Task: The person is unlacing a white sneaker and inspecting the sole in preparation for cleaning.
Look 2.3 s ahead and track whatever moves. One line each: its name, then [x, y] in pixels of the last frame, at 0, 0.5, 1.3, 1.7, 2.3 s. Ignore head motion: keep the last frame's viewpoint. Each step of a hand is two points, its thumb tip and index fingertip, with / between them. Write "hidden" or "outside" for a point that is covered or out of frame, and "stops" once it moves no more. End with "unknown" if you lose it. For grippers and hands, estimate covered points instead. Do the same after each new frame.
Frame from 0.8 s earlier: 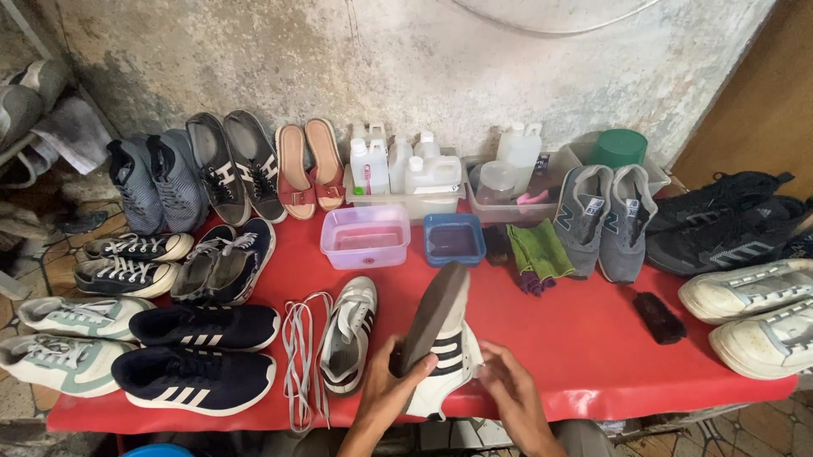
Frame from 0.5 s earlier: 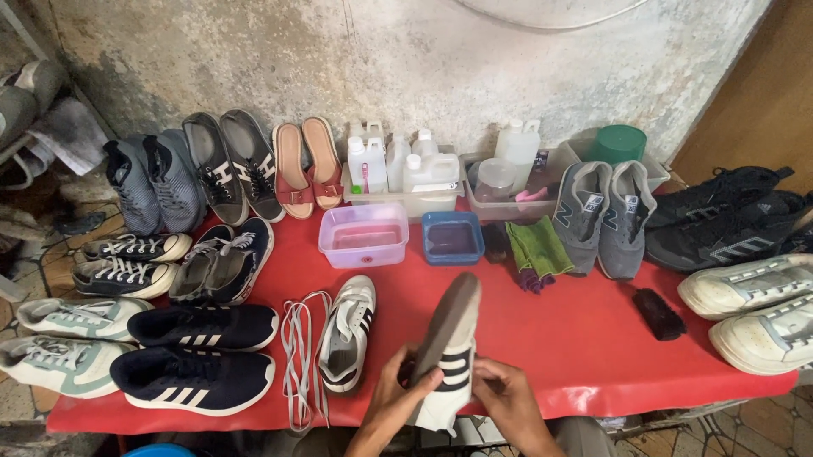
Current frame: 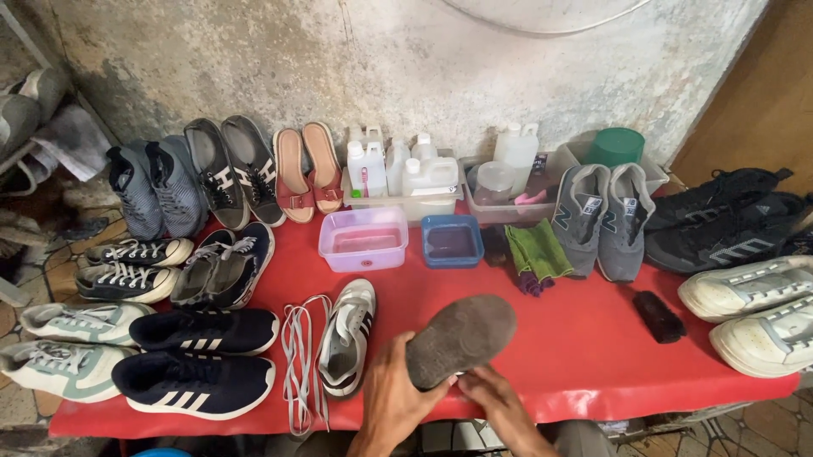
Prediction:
left hand: [452, 378]/[415, 338] [457, 404]/[427, 357] [440, 378]/[418, 333] stops
right hand: [467, 380]/[453, 365] [464, 386]/[465, 379] [481, 375]/[485, 359] [529, 341]/[519, 375] [643, 326]/[695, 320]

